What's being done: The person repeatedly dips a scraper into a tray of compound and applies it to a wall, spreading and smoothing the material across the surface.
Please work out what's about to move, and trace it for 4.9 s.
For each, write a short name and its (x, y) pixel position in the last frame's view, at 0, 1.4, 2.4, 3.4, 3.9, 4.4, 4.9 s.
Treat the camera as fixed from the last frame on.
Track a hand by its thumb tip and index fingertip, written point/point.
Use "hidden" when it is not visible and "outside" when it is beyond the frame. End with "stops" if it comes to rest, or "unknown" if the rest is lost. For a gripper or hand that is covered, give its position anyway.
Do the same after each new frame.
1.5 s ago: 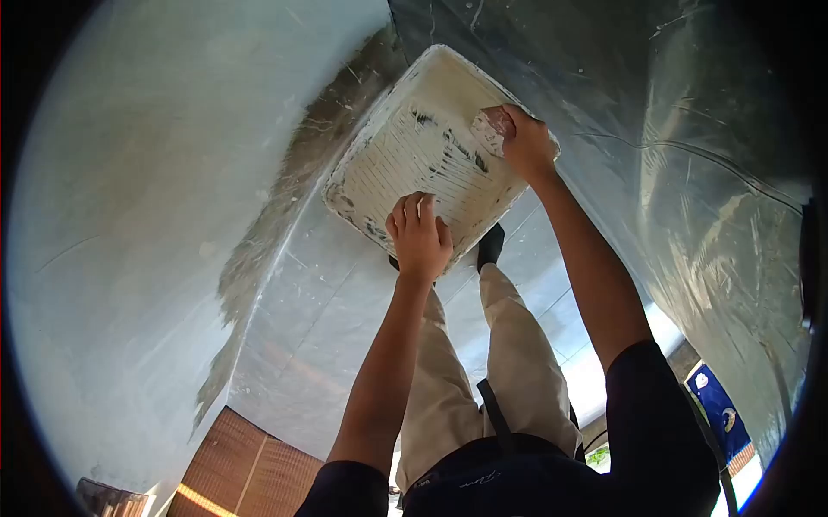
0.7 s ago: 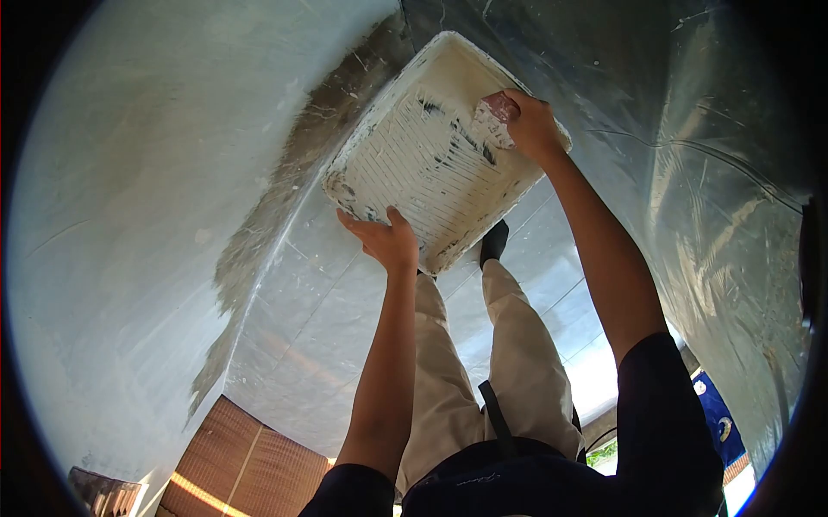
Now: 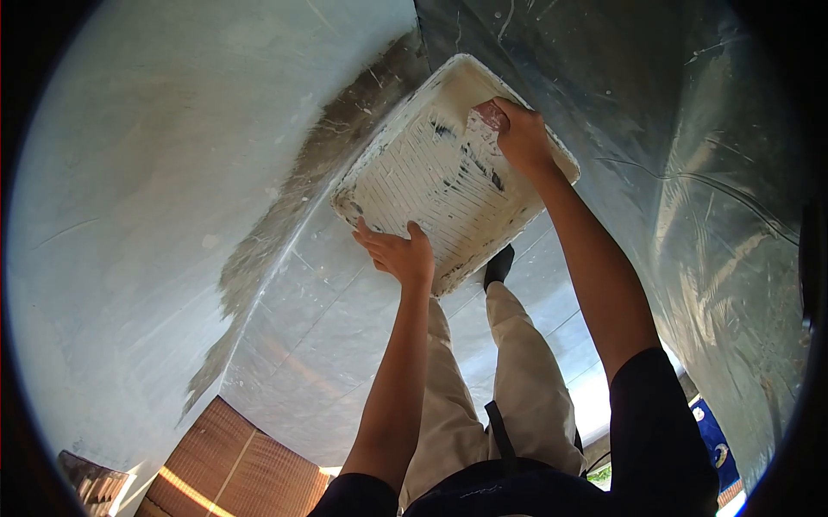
red plastic scraper coated with white compound: (488, 125) (463, 194) hidden hidden hidden hidden hidden
left hand: (412, 225)/(357, 219) (385, 239)/(336, 232) unknown
right hand: (501, 115)/(491, 97) (473, 178)/(463, 170) unknown

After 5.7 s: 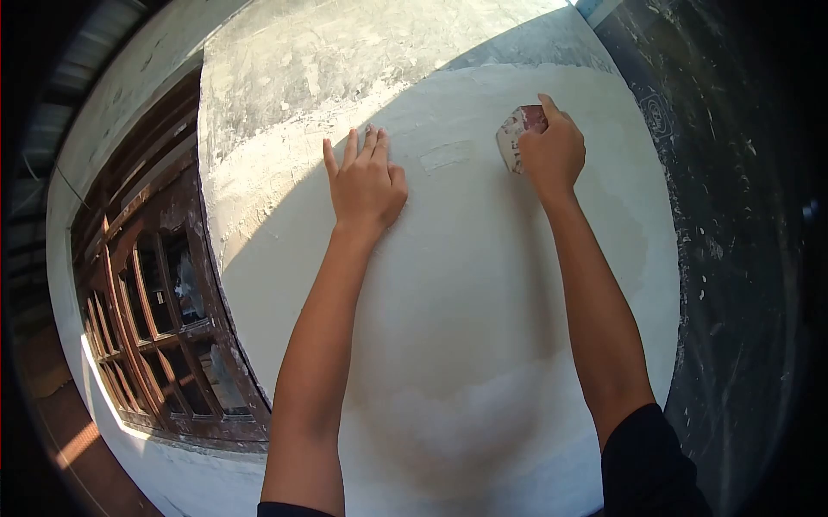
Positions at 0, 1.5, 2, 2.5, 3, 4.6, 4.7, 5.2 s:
red plastic scraper coated with white compound: (519, 137) (488, 149) (518, 130) (479, 137) (487, 149) (467, 142) (478, 144) (510, 139)
left hand: (386, 164)/(378, 131) (410, 163)/(389, 131) (408, 167)/(391, 133) (399, 176)/(393, 134) (401, 181)/(394, 139) stops
right hand: (529, 131)/(528, 101) (506, 137)/(503, 112) (531, 124)/(536, 95) (508, 124)/(510, 93) (510, 138)/(511, 112) (492, 132)/(494, 100) (493, 133)/(499, 105) (520, 132)/(527, 106)

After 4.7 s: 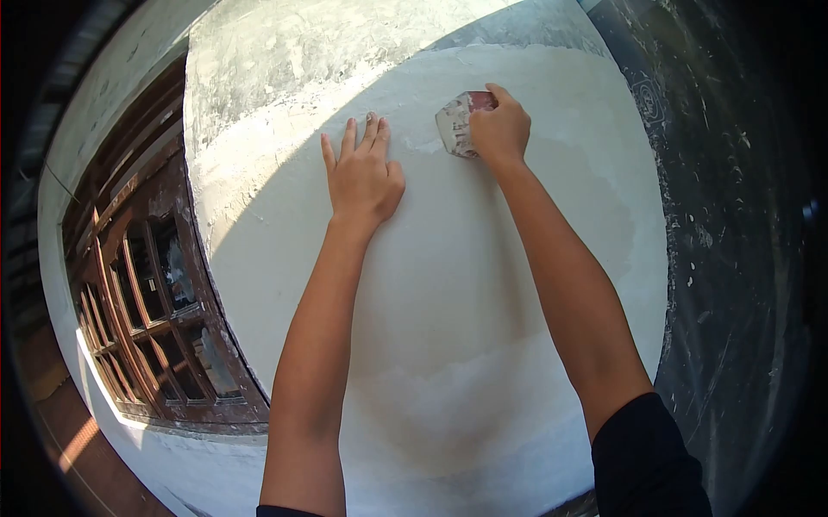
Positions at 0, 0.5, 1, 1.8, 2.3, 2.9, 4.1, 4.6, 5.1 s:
red plastic scraper coated with white compound: (462, 124) (494, 119) (465, 138) (506, 129) (513, 148) (576, 246) (649, 489) (642, 516) (635, 513)
right hand: (477, 113)/(484, 85) (504, 112)/(512, 86) (491, 121)/(491, 92) (513, 122)/(523, 96) (536, 137)/(538, 112) (596, 235)/(595, 215) (660, 480)/(658, 477) (649, 513)/(648, 504) (642, 510)/(641, 500)

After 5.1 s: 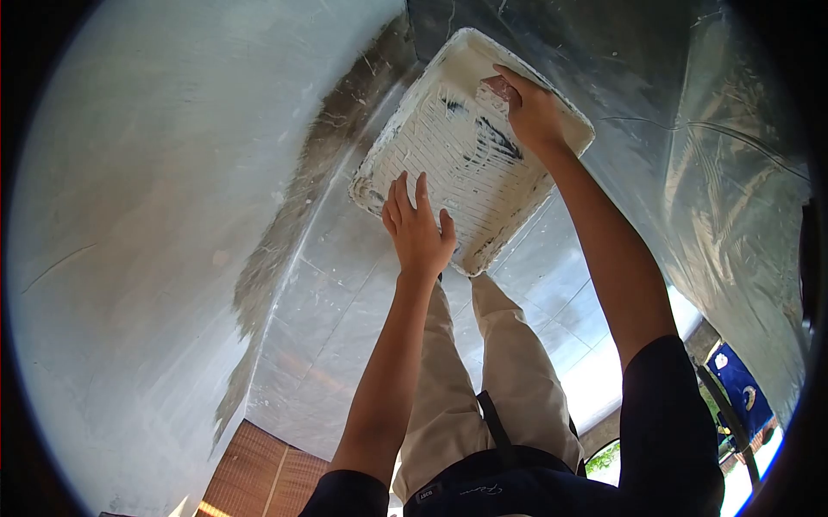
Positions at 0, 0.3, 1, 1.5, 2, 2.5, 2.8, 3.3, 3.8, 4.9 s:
red plastic scraper coated with white compound: (495, 94) (495, 95) (492, 98) (494, 107) (492, 127) (485, 151) (472, 171) (401, 148) hidden hidden
left hand: (439, 214)/(423, 174) (430, 222)/(382, 194) (421, 220)/(367, 220) (421, 222)/(369, 219) (421, 221)/(369, 217) (419, 223)/(367, 216) (411, 225)/(361, 218) (331, 215)/(270, 212) unknown
right hand: (510, 87)/(496, 64) (509, 87)/(494, 64) (501, 85)/(486, 69) (499, 90)/(486, 78) (496, 109)/(488, 93) (489, 135)/(480, 118) (479, 154)/(472, 137) (424, 129)/(415, 123) unknown

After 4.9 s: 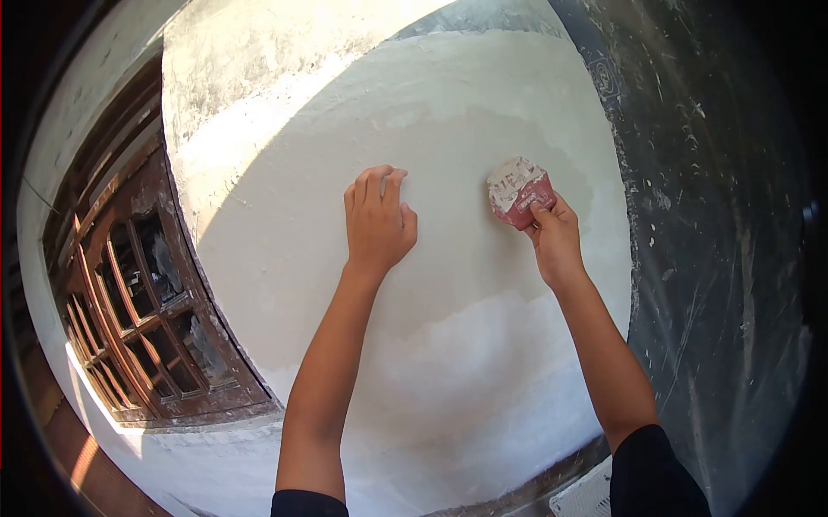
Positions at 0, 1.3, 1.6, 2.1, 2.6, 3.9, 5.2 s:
red plastic scraper coated with white compound: (520, 193) (468, 113) (448, 101) (467, 90) (485, 108) (482, 82) (492, 94)
left hand: (400, 207)/(405, 174) (387, 123)/(375, 84) stops
right hand: (534, 202)/(524, 187) (491, 111)/(489, 77) (465, 89)/(465, 59) (483, 86)/(483, 55) (495, 101)/(492, 73) (489, 82)/(482, 51) (508, 95)/(509, 65)

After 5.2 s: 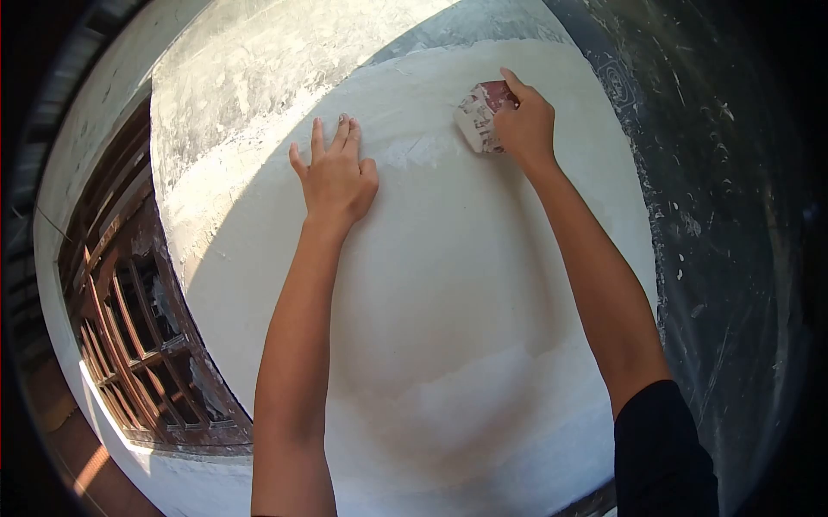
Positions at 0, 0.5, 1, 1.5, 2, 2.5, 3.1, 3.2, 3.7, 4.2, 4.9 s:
red plastic scraper coated with white compound: (484, 116) (448, 130) (476, 122) (502, 123) (511, 193) (560, 292) (633, 427) (640, 443) (650, 501) (651, 516) (643, 513)
left hand: (357, 162)/(349, 122) (366, 162)/(353, 121) (382, 158)/(377, 115) (395, 170)/(383, 123) (446, 213)/(444, 170) (531, 343)/(536, 316) (586, 475)/(595, 462) (591, 485)/(600, 472) outside/(613, 512) outside outside
right hand: (501, 116)/(501, 80) (462, 120)/(454, 86) (502, 113)/(498, 76) (509, 122)/(509, 89) (535, 181)/(523, 147) (581, 281)/(574, 252) (648, 422)/(645, 408) (653, 437)/(651, 425) (657, 495)/(657, 491) (658, 513)/(656, 507) (651, 512)/(649, 504)

